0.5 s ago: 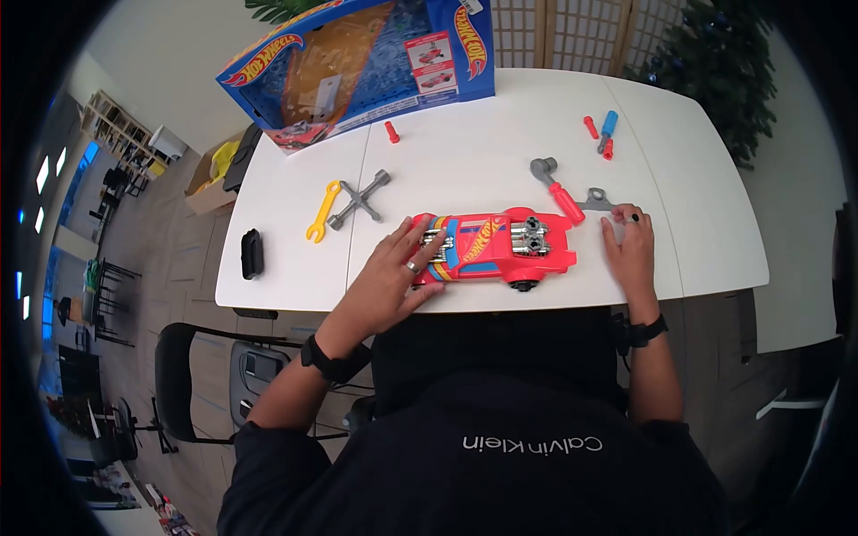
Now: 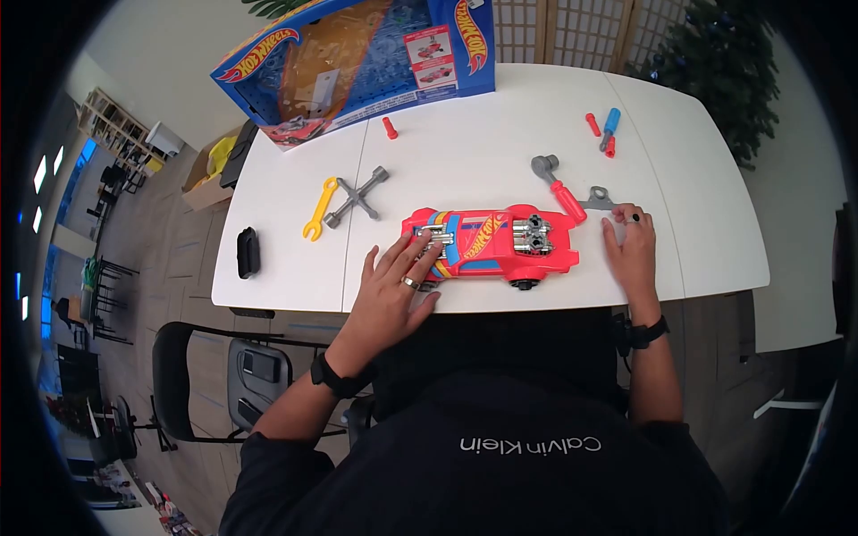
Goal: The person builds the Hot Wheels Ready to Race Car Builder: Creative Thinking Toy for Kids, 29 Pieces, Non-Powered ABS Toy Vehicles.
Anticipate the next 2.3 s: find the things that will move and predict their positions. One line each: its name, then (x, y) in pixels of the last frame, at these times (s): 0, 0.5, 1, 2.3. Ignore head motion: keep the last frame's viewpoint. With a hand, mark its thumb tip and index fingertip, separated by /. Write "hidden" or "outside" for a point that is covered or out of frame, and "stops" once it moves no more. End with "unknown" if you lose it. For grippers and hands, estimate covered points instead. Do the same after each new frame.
red Hot Wheels toy car: (488, 244) (488, 244) (490, 236) (464, 234)
left hand: (434, 292)/(439, 240) (398, 280)/(372, 225) (336, 303)/(319, 278) (248, 260)/(218, 264)
right hand: (608, 219)/(616, 212) (546, 265)/(546, 215) (495, 270)/(489, 224) (516, 284)/(509, 257)

